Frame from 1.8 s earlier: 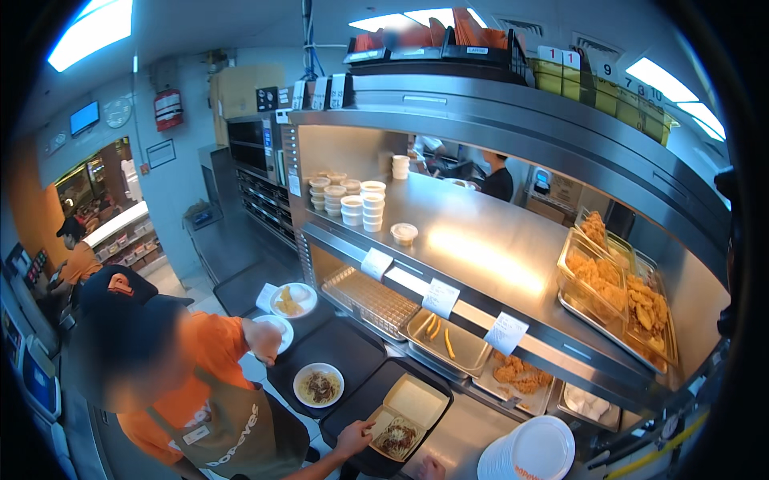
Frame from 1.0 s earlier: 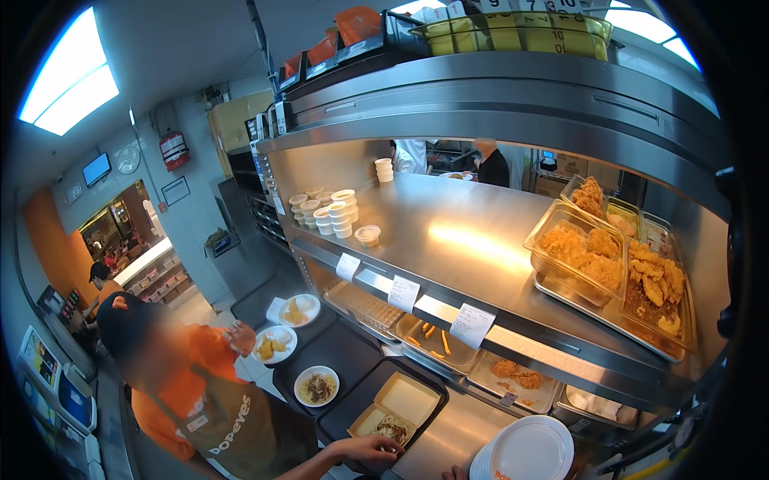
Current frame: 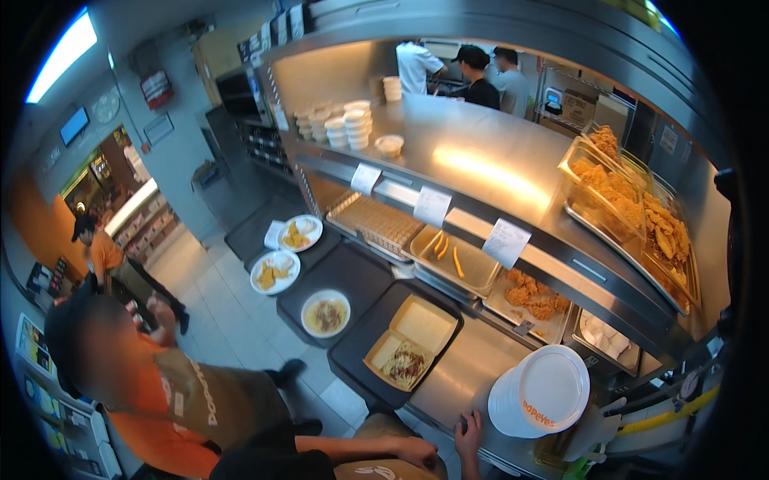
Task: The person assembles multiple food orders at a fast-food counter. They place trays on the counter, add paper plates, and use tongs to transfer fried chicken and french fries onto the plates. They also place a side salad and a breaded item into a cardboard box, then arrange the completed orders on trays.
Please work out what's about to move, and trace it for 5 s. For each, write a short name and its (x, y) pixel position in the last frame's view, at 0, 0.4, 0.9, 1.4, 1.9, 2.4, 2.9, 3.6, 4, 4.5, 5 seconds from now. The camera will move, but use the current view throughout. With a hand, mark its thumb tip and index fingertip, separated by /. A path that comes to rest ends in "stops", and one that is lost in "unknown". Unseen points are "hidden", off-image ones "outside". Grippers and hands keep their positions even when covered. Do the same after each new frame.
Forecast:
left hand: (426, 475)/(430, 467) (387, 465)/(390, 457) (338, 389)/(344, 387) (340, 251)/(350, 247) (359, 235)/(363, 206) (288, 354)/(311, 361) (288, 360)/(309, 366) (282, 352)/(308, 358) (286, 356)/(312, 360) (316, 399)/(339, 389) (331, 412)/(345, 391)
right hand: (459, 428)/(464, 418) (443, 443)/(442, 435) (345, 395)/(345, 390) (318, 340)/(317, 336) (322, 347)/(321, 342) (278, 372)/(280, 366) (268, 376)/(271, 371) (273, 379)/(276, 374) (281, 382)/(285, 376) (306, 400)/(306, 392) (313, 411)/(311, 403)

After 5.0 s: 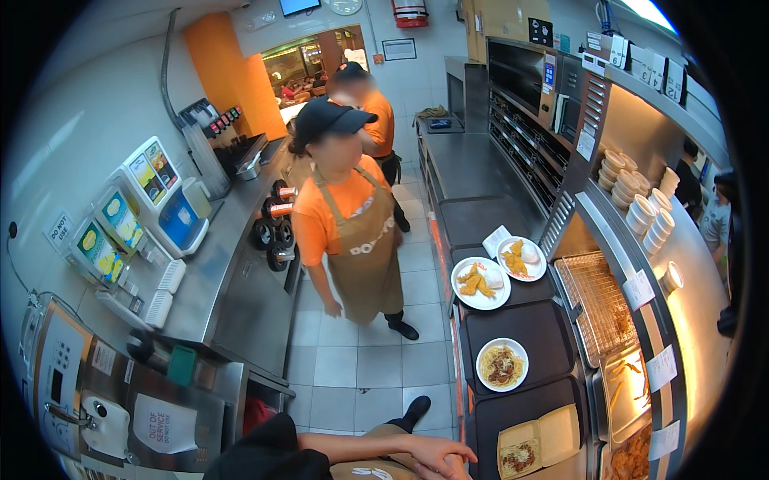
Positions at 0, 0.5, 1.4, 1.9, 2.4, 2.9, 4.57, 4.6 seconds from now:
left hand: (454, 477)/(475, 461) (460, 470)/(475, 456) (453, 453)/(461, 447) (467, 478)/(475, 473) outside outside (350, 386)/(350, 382) (349, 386)/(350, 382)
right hand: (430, 454)/(434, 445) (427, 458)/(430, 450) (460, 446)/(468, 444) (474, 474)/(481, 473) outside outside (361, 392)/(362, 376) (360, 394)/(361, 377)

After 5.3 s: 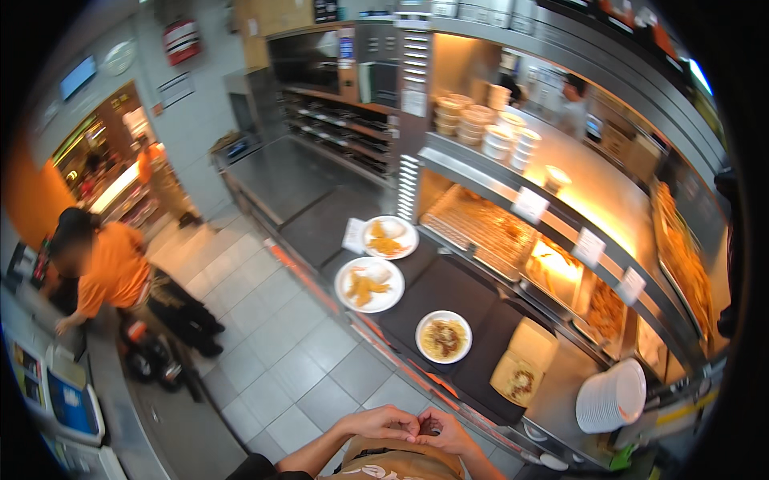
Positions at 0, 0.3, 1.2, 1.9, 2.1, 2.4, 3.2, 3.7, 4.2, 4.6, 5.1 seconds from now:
white paper plate with sauced chicken: hidden hidden hidden hidden (572, 141) (572, 141) (587, 166) (618, 215) (549, 294) (476, 313) (456, 299)
left hand: (412, 442)/(413, 439) (452, 438)/(456, 434) (406, 419)/(406, 414) (359, 435)/(356, 430) (373, 438)/(370, 433) (411, 416)/(411, 413) (514, 364)/(512, 365) (582, 251)/(578, 247) (509, 311)/(508, 303) (448, 341)/(443, 326) (430, 327)/(423, 317)
right hand: (414, 440)/(417, 426) (460, 429)/(456, 427) (391, 409)/(383, 398) (355, 434)/(333, 437) (369, 434)/(353, 435) (417, 416)/(408, 415) (600, 199)/(597, 188) (611, 258)/(609, 244) (578, 379)/(584, 368) (647, 359)/(655, 354) (644, 348)/(650, 346)

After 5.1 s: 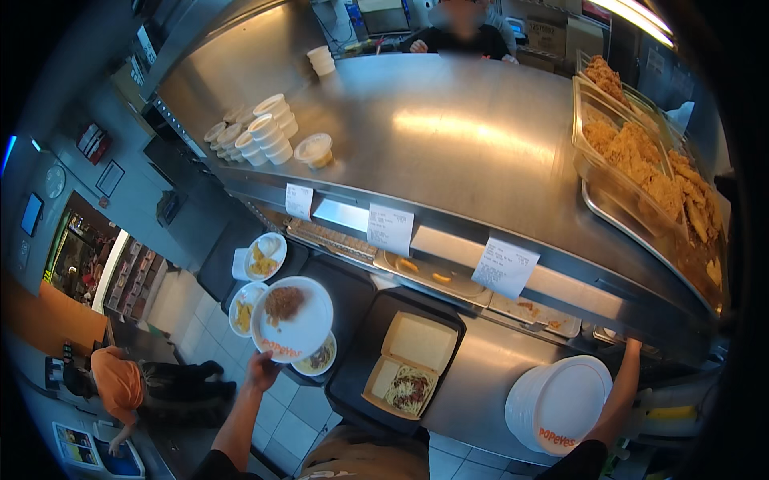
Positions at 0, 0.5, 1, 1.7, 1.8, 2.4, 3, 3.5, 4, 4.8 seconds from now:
white paper plate with sauced chicken: (292, 318) (296, 295) (316, 289) stops
white wrapped rice ball: hidden (652, 352) outside (336, 299) (339, 301) (340, 302) (339, 301) (341, 301) (338, 301) (332, 299)
left hand: (270, 351)/(273, 339) (275, 321)/(280, 312) (304, 304)/(311, 298) (278, 385)/(285, 376) (271, 402)/(278, 396) (275, 420)/(281, 417) (277, 422)/(282, 419) (277, 424)/(283, 421) (275, 422)/(281, 419) (281, 366)/(288, 362)
right hand: (632, 303)/(641, 297) (652, 347)/(663, 342) outside (331, 304)/(341, 291) (336, 306)/(343, 293) (338, 310)/(343, 292) (338, 310)/(343, 292) (339, 310)/(344, 293) (336, 310)/(341, 293) (283, 397)/(286, 394)

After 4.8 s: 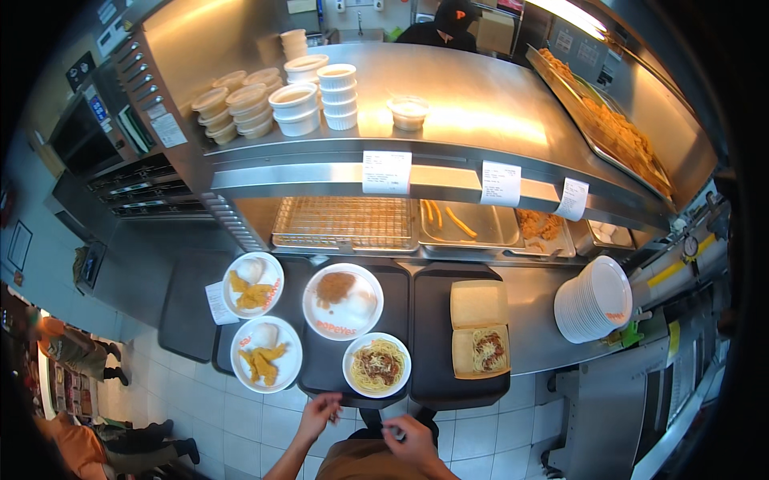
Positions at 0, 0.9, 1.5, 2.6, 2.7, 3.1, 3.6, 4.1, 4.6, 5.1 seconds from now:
white paper plate with sauced chicken: (342, 301) (339, 300) (344, 297) (413, 323) (421, 320) (440, 312) (455, 306) stops
metal tongs with dark handle: hidden hidden hidden hidden hidden hidden hidden (617, 294) (633, 340) (523, 352)
left hand: (335, 404)/(337, 395) (328, 332)/(327, 328) (321, 327)/(317, 317) (390, 359)/(379, 346) (400, 354)/(390, 342) (425, 344)/(414, 335) (458, 330)/(453, 319) (460, 322)/(458, 308) (582, 367)/(579, 361) (533, 387)/(513, 372)
right hand: (386, 429)/(388, 423) (428, 438)/(430, 431) (518, 363)/(519, 362) (531, 315)/(529, 322) (539, 315)/(537, 321) (547, 329)/(550, 323) (635, 267)/(635, 264) (624, 302)/(625, 300) (633, 360)/(636, 359) (535, 411)/(538, 403)

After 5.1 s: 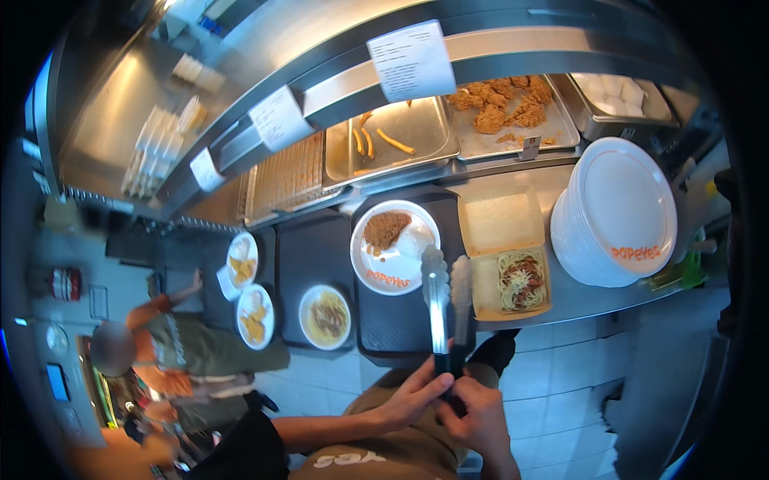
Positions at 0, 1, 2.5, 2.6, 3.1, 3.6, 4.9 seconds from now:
metal tongs with dark handle: (447, 314) hidden (370, 143) (359, 142) (336, 147) (329, 230) (327, 270)
bunch of french fries: hidden hidden hidden hidden hidden (370, 217) (378, 263)
left hand: (448, 371)/(448, 337) (373, 94)/(369, 99) (355, 158)/(351, 145) (348, 156)/(345, 143) (330, 154)/(336, 146) (308, 246)/(318, 222) (308, 287)/(318, 263)
right hand: (441, 406)/(453, 396) (566, 314)/(566, 316) (570, 296)/(569, 301) stops

